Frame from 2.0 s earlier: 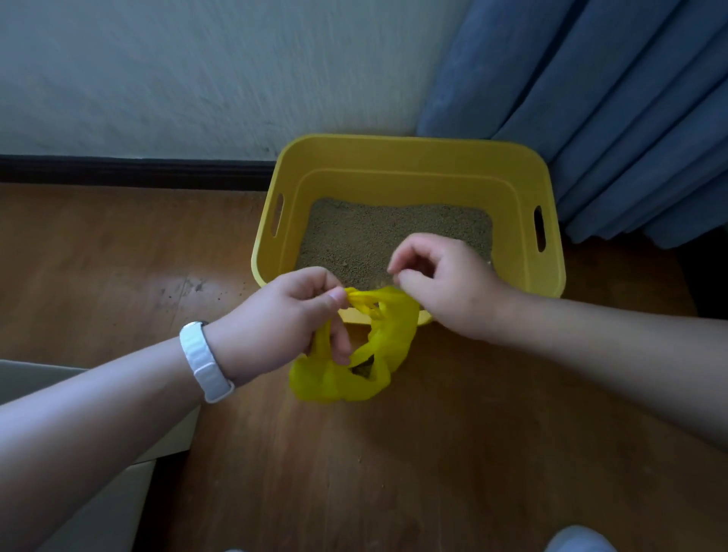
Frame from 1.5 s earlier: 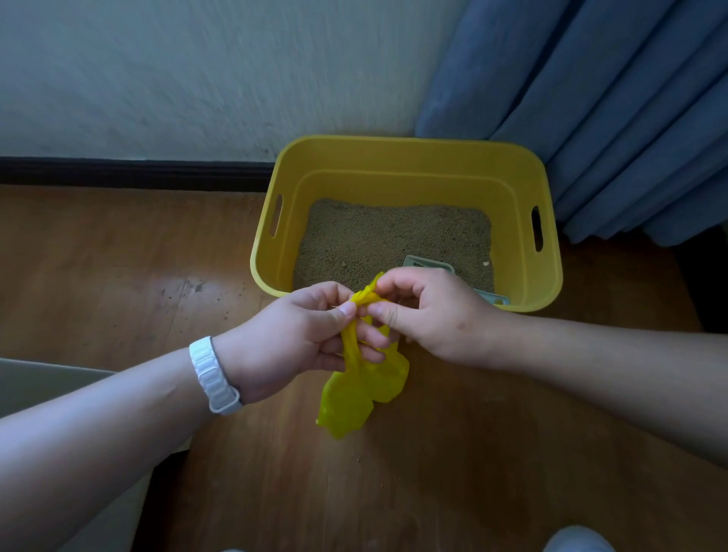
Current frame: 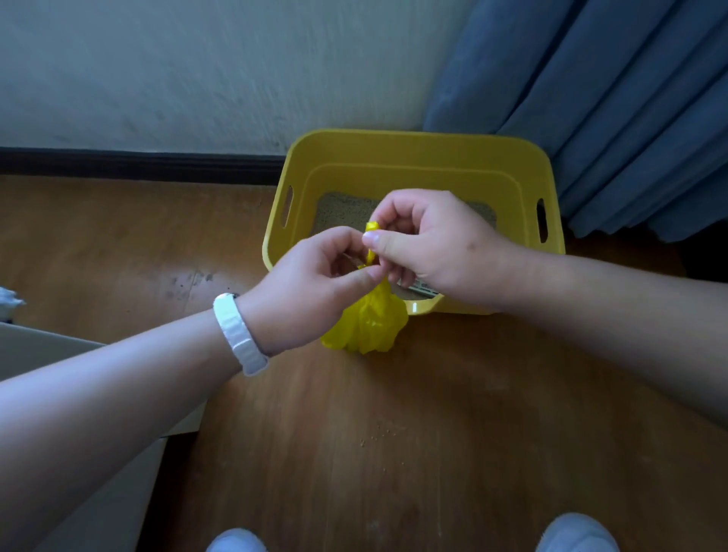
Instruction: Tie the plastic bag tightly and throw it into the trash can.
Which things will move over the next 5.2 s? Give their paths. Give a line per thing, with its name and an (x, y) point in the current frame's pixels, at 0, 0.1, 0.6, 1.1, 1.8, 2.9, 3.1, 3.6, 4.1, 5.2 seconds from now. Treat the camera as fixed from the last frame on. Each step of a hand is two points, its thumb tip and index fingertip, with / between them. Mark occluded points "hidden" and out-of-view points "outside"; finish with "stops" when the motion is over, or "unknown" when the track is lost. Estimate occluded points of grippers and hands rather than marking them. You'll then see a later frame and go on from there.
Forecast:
small yellow plastic bag: (366, 316) (366, 316) (372, 299) (474, 250) hidden hidden hidden hidden hidden hidden
left hand: (389, 266)/(379, 264) (395, 260)/(379, 259) (419, 189)/(383, 214) unknown
right hand: (363, 236)/(372, 243) (361, 234)/(371, 239) (436, 217)/(426, 242) outside/(612, 28) unknown

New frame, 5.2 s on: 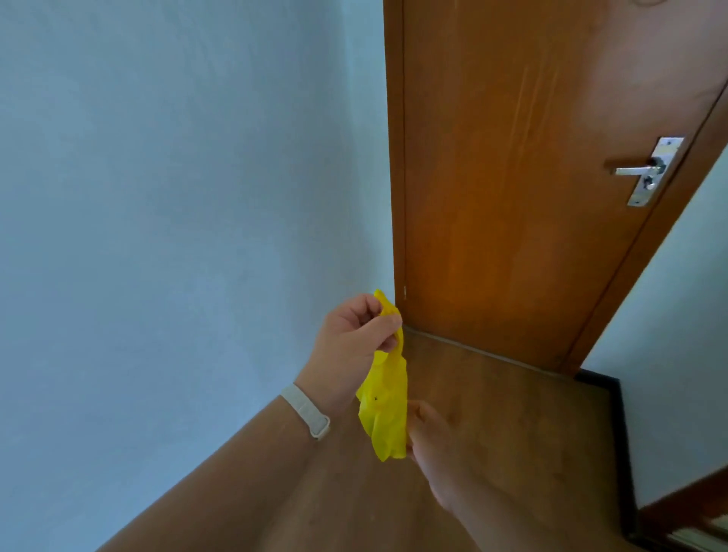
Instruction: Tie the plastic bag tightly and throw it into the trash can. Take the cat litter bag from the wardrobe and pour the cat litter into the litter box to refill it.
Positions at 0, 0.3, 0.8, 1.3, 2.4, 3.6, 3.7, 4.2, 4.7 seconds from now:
small yellow plastic bag: (384, 396) (390, 344) (389, 309) (379, 309) (364, 355) stops
left hand: (401, 318)/(393, 325) (393, 241)/(392, 248) (368, 195)/(367, 206) (356, 211)/(355, 208) (356, 270)/(349, 278) (313, 275)/(300, 264) (315, 282)/(302, 270) (378, 286)/(367, 278) (621, 319)/(604, 293)
right hand: (395, 407)/(387, 415) (399, 327)/(395, 339) (392, 267)/(387, 273) (380, 252)/(376, 256) (379, 263)/(380, 263) (344, 264)/(346, 256) (347, 269)/(349, 261) (416, 280)/(419, 268) (685, 334)/(685, 320)

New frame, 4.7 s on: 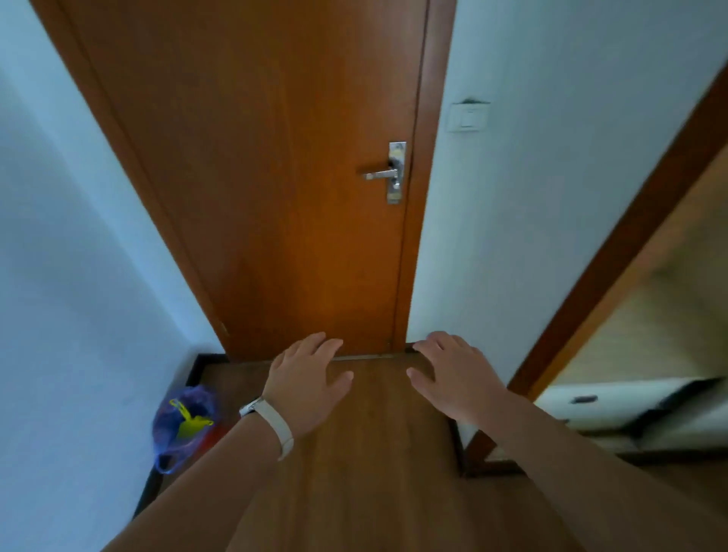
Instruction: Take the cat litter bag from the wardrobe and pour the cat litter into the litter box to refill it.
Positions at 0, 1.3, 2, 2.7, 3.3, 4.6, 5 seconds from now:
white and yellow cat litter bag: hidden hidden (540, 264) (540, 264) (538, 263) (673, 311) (721, 352)
left hand: (353, 366)/(341, 334) outside (694, 295)/(674, 279) (583, 227)/(562, 224) (544, 222)/(546, 228) (700, 243)/(701, 248) outside
right hand: (405, 364)/(411, 340) outside (715, 299)/(707, 291) (610, 236)/(603, 233) (575, 229)/(572, 230) (718, 258)/outside outside

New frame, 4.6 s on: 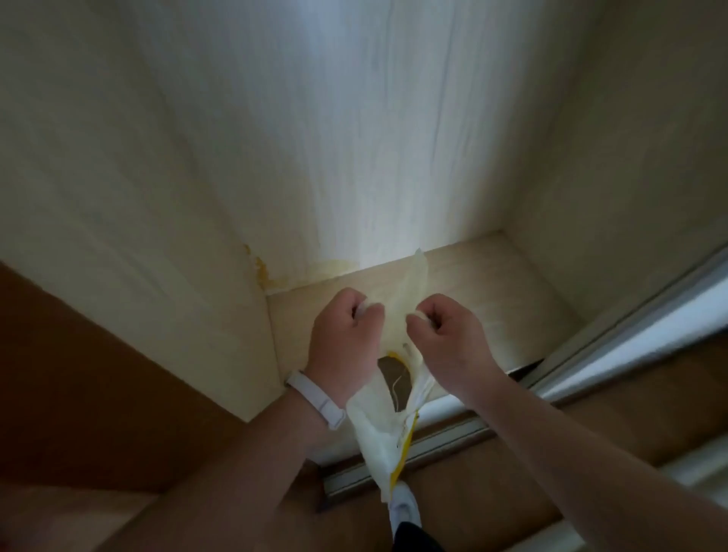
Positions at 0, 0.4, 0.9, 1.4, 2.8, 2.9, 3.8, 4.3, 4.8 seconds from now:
white and yellow cat litter bag: (389, 387) outside outside outside hidden hidden hidden hidden hidden
left hand: (375, 305)/(365, 323) (244, 550)/outside outside unknown
right hand: (411, 319)/(422, 331) (338, 542)/outside outside unknown

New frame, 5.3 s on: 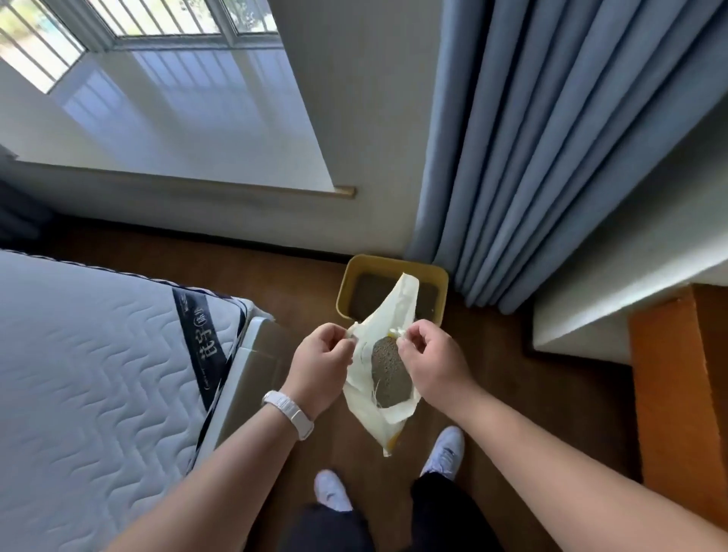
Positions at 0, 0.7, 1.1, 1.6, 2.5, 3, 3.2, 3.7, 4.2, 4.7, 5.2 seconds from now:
white and yellow cat litter bag: (384, 366) (367, 339) (388, 335) (399, 328) (395, 329) (394, 330) (395, 334) (396, 328) (393, 334) (390, 329) (392, 328)
left hand: (349, 337)/(355, 346) (347, 333)/(346, 340) (387, 322)/(383, 328) (406, 327)/(397, 314) (393, 305)/(386, 310) (385, 305)/(384, 298) (386, 310)/(391, 294) (407, 338)/(395, 314) (389, 319)/(387, 316) (381, 307)/(373, 312) (379, 308)/(376, 298)
right hand: (402, 337)/(406, 350) (382, 324)/(382, 328) (392, 319)/(391, 323) (400, 311)/(399, 313) (402, 313)/(402, 301) (395, 324)/(400, 327) (399, 324)/(401, 328) (401, 318)/(401, 322) (389, 318)/(390, 320) (397, 335)/(404, 335) (399, 316)/(405, 324)

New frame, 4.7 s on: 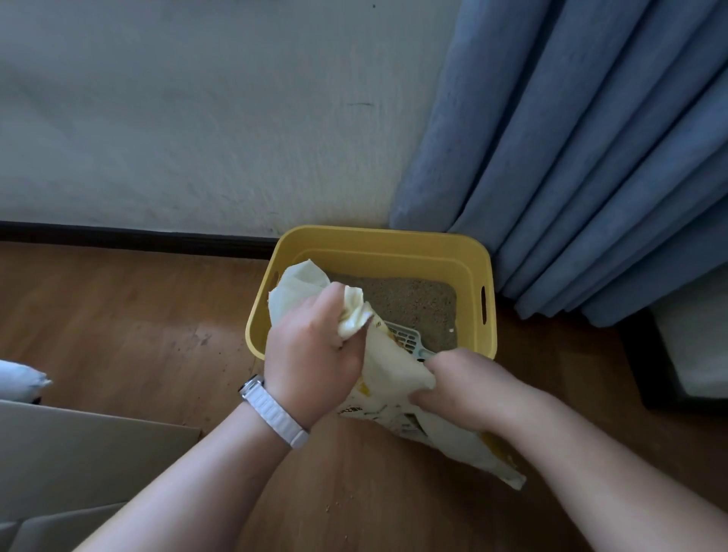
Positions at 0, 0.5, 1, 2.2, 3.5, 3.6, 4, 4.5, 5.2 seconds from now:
white and yellow cat litter bag: (389, 381) (400, 377) (413, 410) (389, 357) (373, 332) (376, 332) (401, 336) (457, 311) (471, 295)
left hand: (362, 311)/(337, 327) (354, 315)/(343, 289) (402, 355)/(387, 351) (438, 354)/(368, 346) (316, 269)/(305, 287) (318, 272)/(306, 285) (420, 305)/(391, 279) (460, 313)/(433, 237) (445, 285)/(410, 229)
right hand: (407, 396)/(424, 393) (414, 338)/(438, 362) (398, 352)/(411, 370) (408, 335)/(426, 359) (425, 382)/(446, 350) (423, 380)/(449, 359) (438, 350)/(454, 363) (492, 316)/(503, 333) (553, 279)/(568, 292)

